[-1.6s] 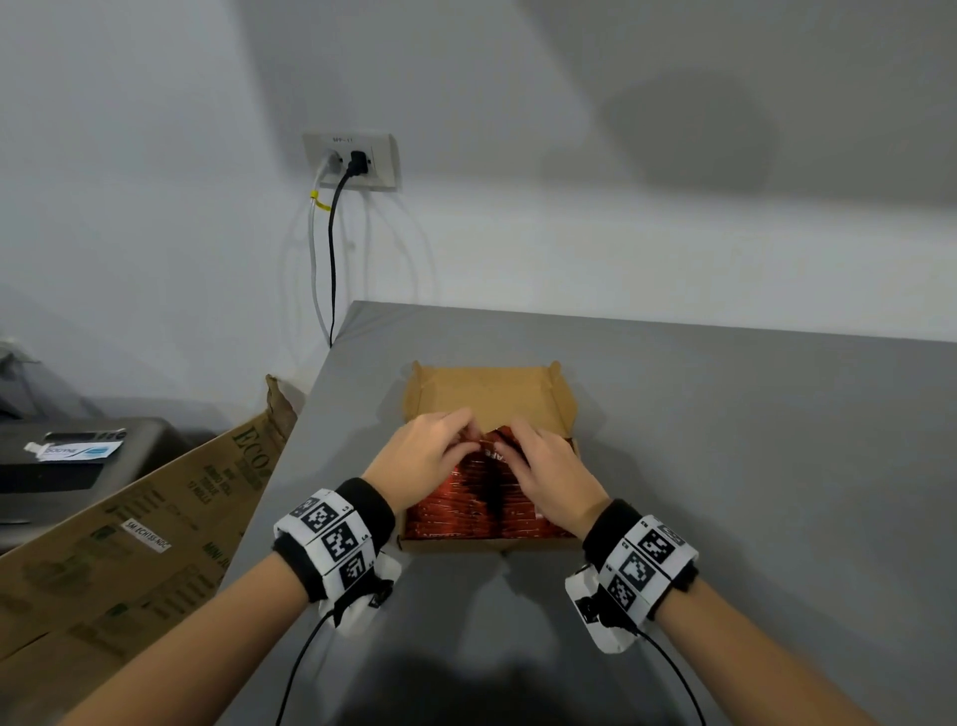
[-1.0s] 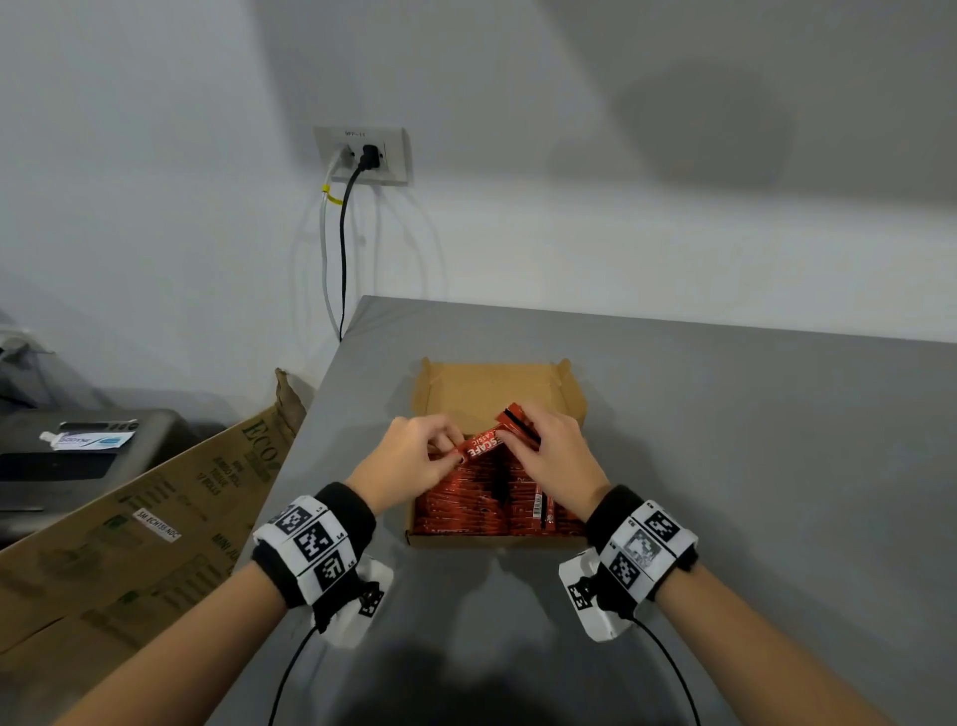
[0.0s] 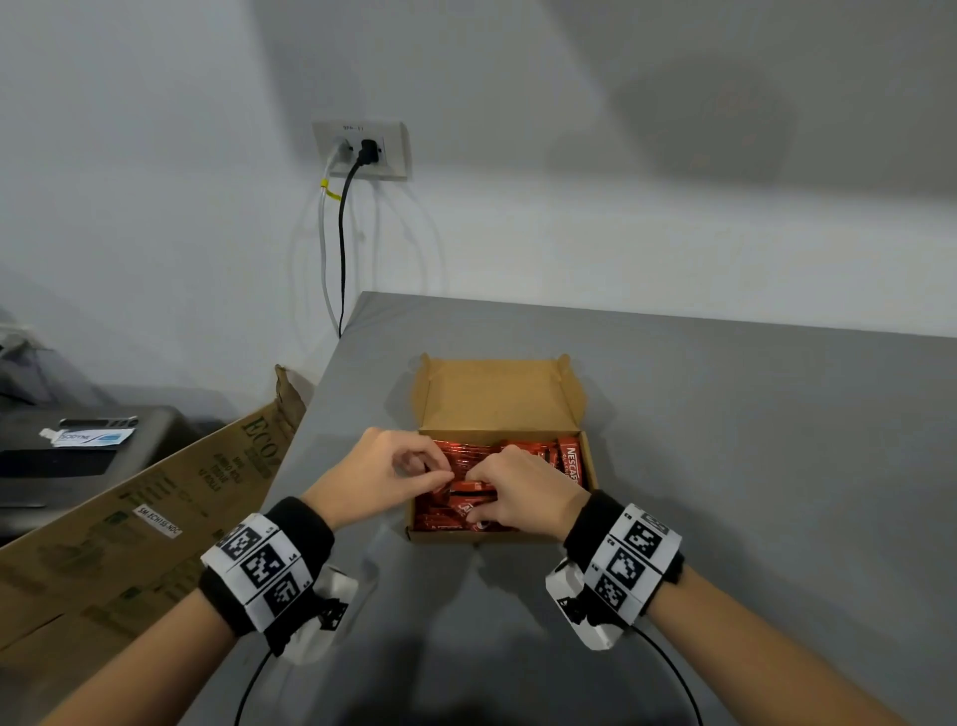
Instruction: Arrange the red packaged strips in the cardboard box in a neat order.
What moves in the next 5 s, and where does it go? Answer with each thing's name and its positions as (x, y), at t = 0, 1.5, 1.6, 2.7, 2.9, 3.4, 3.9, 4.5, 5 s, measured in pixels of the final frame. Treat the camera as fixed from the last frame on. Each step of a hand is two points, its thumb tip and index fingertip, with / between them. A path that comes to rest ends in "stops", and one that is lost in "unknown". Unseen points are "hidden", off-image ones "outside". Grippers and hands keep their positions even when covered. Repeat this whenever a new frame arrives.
red Nescafe sachet: (453, 476) (459, 522) (460, 523) hidden hidden hidden hidden hidden hidden
red Nescafe sachet: (476, 488) (473, 505) (475, 503) (487, 492) (480, 499) (494, 466) (487, 423) (483, 465) (471, 536)
left hand: (451, 473)/(451, 475) (455, 518)/(449, 512) (454, 511)/(446, 515) (463, 536)/(452, 526) (466, 539)/(451, 527) (497, 469)/(496, 456) (453, 432)/(462, 429) (463, 512)/(456, 485) (453, 536)/(449, 521)
right hand: (460, 509)/(458, 486) (466, 530)/(477, 508) (475, 529)/(478, 507) (484, 535)/(481, 514) (480, 540)/(475, 509) (487, 470)/(494, 368) (501, 428)/(502, 381) (482, 465)/(485, 465) (471, 534)/(468, 527)

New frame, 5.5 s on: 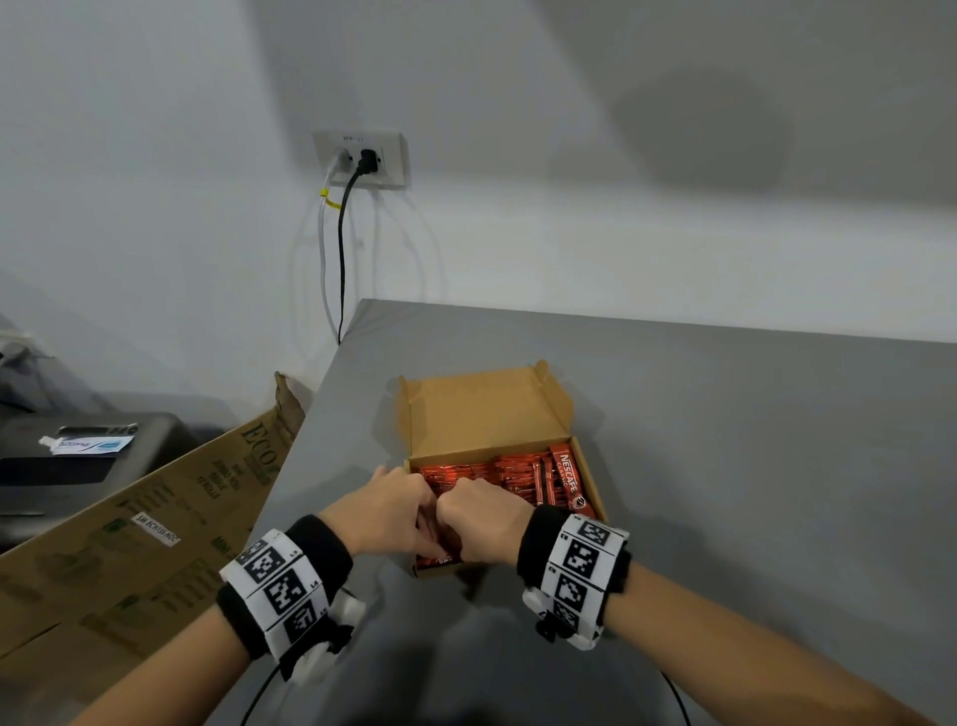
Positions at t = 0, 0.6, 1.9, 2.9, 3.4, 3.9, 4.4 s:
red Nescafe sachet: (570, 476) (570, 476) (574, 473) (514, 444) (519, 418) (529, 436) (547, 502)
left hand: (449, 548)/(435, 535) (450, 543)/(441, 547) (477, 449)/(490, 444) (490, 426)/(490, 422) (500, 431)/(494, 433) (506, 440)/(508, 438) (539, 517)/(542, 477)
right hand: (457, 532)/(453, 522) (485, 540)/(478, 545) (564, 466)/(583, 465) (517, 457)/(521, 411) (517, 436)/(517, 432) (537, 425)/(536, 426) (568, 509)/(568, 507)

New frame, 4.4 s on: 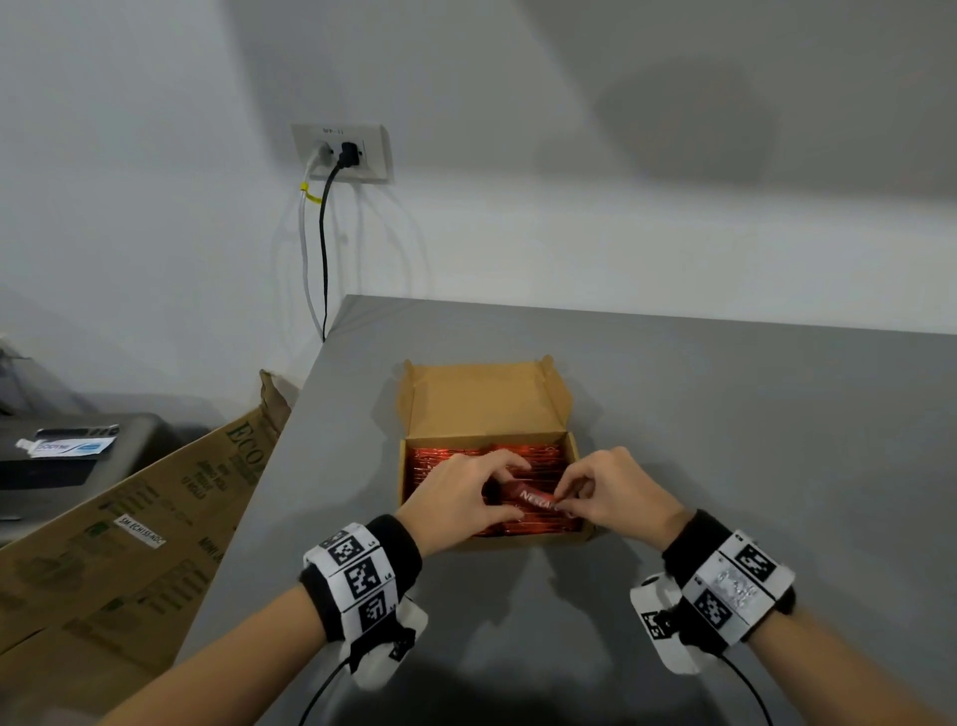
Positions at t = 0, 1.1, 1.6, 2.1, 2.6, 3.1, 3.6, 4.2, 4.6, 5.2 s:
red Nescafe sachet: hidden hidden (484, 481) (487, 436) (494, 447) (488, 441) (497, 463) (521, 501) (517, 535) (523, 539)
left hand: (524, 511)/(528, 471) (513, 534)/(511, 540) (479, 429)/(490, 433) (470, 430)/(470, 425) (481, 457)/(484, 445) (485, 461)/(478, 452) (496, 488)/(480, 480) (512, 533)/(503, 524) (487, 524)/(495, 525) (518, 534)/(520, 531)
right hand: (554, 503)/(553, 501) (550, 516)/(551, 518) (498, 470)/(486, 458) (506, 436)/(511, 441) (519, 428)/(517, 386) (494, 443)/(495, 437) (499, 471)/(501, 460) (531, 508)/(526, 500) (536, 530)/(528, 529) (538, 530)/(533, 525)

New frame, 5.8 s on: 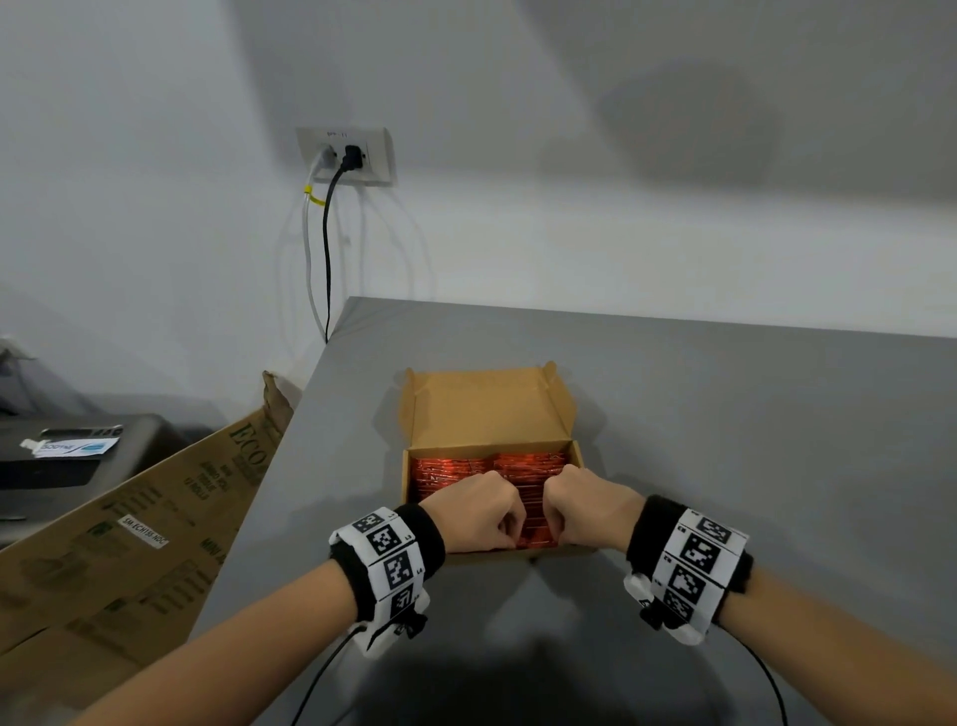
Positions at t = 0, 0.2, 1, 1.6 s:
open cardboard box of red sachets: (490, 464) (490, 464) (498, 459) (509, 421)
left hand: (514, 538)/(511, 544) (510, 540)/(508, 543) (477, 510)/(454, 444) (459, 493)/(436, 414)
right hand: (563, 523)/(556, 532) (566, 524)/(565, 526) (518, 526)/(525, 471) (572, 442)/(589, 415)

